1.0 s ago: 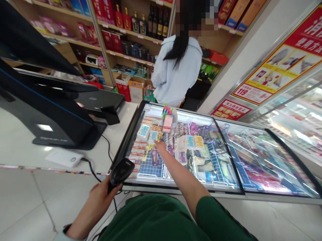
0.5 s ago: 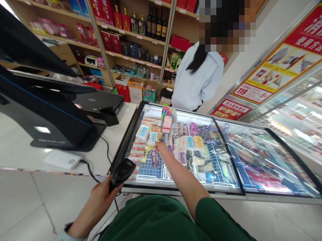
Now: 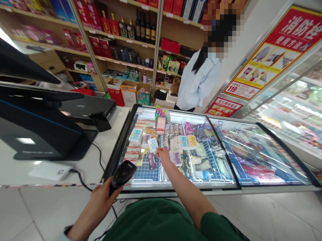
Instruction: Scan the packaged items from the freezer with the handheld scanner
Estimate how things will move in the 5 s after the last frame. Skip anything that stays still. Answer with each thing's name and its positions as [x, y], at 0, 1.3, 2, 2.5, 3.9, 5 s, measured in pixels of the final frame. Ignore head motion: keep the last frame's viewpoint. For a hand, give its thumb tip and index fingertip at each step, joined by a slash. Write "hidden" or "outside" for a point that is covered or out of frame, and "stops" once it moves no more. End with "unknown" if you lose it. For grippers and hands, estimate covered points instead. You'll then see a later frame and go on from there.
black handheld barcode scanner: [123, 174] [147, 174] [152, 173] [150, 174] [106, 179] [135, 169]
clear packet with blue label: [153, 145] [161, 157] [166, 158] [178, 158] stops
clear packet with purple label: [146, 140] [146, 140] [146, 140] [146, 140] [147, 140] [156, 155]
left hand: [121, 185]/[119, 181] [144, 185]/[144, 179] [150, 185]/[148, 181] [148, 184]/[145, 180] [104, 190]/[104, 186] [133, 179]/[132, 175]
right hand: [156, 148]/[158, 150] [170, 162]/[170, 161] [174, 164]/[174, 163] [183, 163]/[184, 166] [149, 142]/[149, 146] [162, 159]/[164, 160]

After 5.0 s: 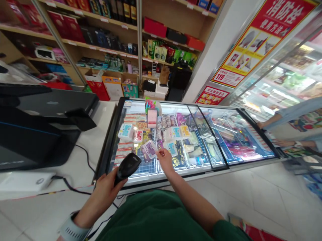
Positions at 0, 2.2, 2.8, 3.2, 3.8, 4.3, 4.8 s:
black handheld barcode scanner: [128, 167] [140, 166] [114, 171] [101, 173] [89, 174] [107, 170] [130, 172]
clear packet with purple label: [149, 149] [172, 149] stops
clear packet with red label: [138, 136] [138, 136] [138, 136] [138, 136] [139, 136] [146, 146] [152, 156]
left hand: [126, 177]/[125, 172] [138, 177]/[136, 172] [112, 183]/[111, 178] [99, 185]/[98, 179] [87, 185]/[87, 183] [103, 182]/[104, 175] [125, 184]/[127, 176]
right hand: [156, 152]/[158, 153] [183, 156]/[179, 162] [151, 150]/[151, 152] [143, 142]/[144, 145] [139, 136]/[141, 137] [150, 149]/[151, 150] [159, 161]/[159, 161]

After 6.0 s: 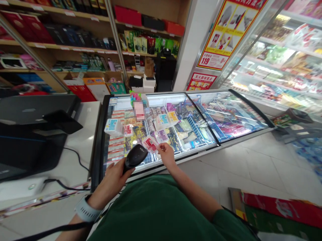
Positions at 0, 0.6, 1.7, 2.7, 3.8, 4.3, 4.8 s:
black handheld barcode scanner: [135, 157] [127, 155] hidden [117, 155] [112, 155] [111, 156] [90, 165]
clear packet with red label: [150, 144] [162, 136] [158, 136] [153, 135] [151, 130] stops
left hand: [133, 167]/[132, 164] [126, 164]/[124, 160] unknown
right hand: [157, 146]/[159, 147] [167, 138]/[169, 139] [162, 135]/[160, 136] [155, 135]/[155, 136] [159, 132]/[154, 136] [153, 139]/[151, 143] [128, 134]/[135, 133]

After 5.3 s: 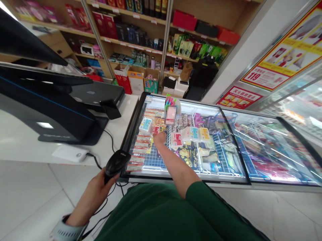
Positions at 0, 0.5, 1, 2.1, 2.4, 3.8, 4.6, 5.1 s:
black handheld barcode scanner: [117, 163] [117, 166] [126, 164] [160, 165] [161, 163] [140, 161] [131, 160] [126, 161]
clear packet with red label: [177, 139] [177, 139] [177, 139] [177, 139] [177, 139] [176, 139] [180, 133] [180, 133]
clear packet with red label: [156, 131] [157, 131] [158, 145] [170, 154] [173, 158] [187, 149] stops
left hand: [118, 173]/[115, 170] [119, 175]/[116, 171] [127, 174]/[124, 169] [158, 175]/[156, 170] [159, 174]/[155, 169] [139, 172]/[135, 167] [131, 169]/[127, 166] [126, 170]/[122, 167]
right hand: [154, 134]/[162, 133] [153, 136]/[161, 132] [157, 152]/[163, 146] [173, 164]/[176, 155] [176, 168]/[181, 159] [171, 146]/[181, 144] [164, 141]/[165, 139] [166, 131]/[167, 131]

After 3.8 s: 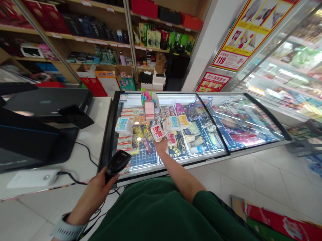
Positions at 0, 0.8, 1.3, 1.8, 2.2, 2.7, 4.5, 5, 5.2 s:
black handheld barcode scanner: [118, 163] [108, 164] [102, 168] [89, 174] [93, 172] [119, 161] [136, 160] [115, 164] [103, 170]
clear packet with red label: [157, 132] [161, 125] stops
clear packet with blue label: [122, 125] [122, 125] [122, 125] [122, 123] [127, 126] [147, 136] [172, 139] stops
left hand: [118, 174]/[115, 170] [108, 174]/[105, 172] [102, 177]/[100, 174] [90, 184]/[88, 182] [93, 182]/[91, 180] [118, 173]/[117, 169] [135, 171]/[133, 165] [115, 175]/[113, 172] [103, 181]/[101, 178]
right hand: [155, 140]/[165, 136] [147, 137]/[147, 135] [146, 127]/[147, 127] [120, 128]/[124, 131] [130, 130]/[129, 134] [153, 144]/[153, 141] [177, 142]/[175, 143] [154, 145]/[155, 148] [135, 137]/[138, 140]

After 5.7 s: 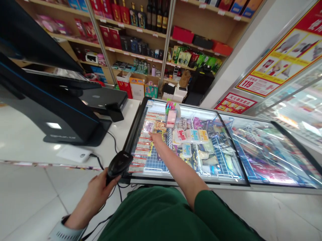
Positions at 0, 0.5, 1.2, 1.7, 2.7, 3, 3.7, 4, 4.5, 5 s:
black handheld barcode scanner: [119, 165] [133, 159] [165, 158] [164, 157] [140, 156] [129, 159] [123, 162] [133, 159] [155, 158] [164, 158]
clear packet with purple label: [148, 127] [157, 132] [176, 149] [183, 154] [187, 150] stops
clear packet with yellow label: hidden [149, 128] [149, 128] [149, 128] [149, 128] [149, 128] [151, 129] [157, 134] [170, 148] [175, 150]
left hand: [120, 175]/[116, 174] [133, 169]/[131, 162] [162, 168]/[161, 161] [163, 167]/[161, 159] [139, 165]/[137, 159] [129, 168]/[126, 163] [124, 171]/[121, 168] [133, 169]/[131, 163] [153, 169]/[152, 163] [162, 168]/[161, 160]
right hand: [149, 132]/[151, 135] [161, 138]/[161, 138] [182, 157]/[182, 156] [187, 160]/[187, 160] [168, 149]/[169, 152] [151, 135]/[154, 138] [154, 133]/[155, 135] [162, 139]/[163, 140] [178, 153]/[178, 153] [184, 156]/[184, 156]

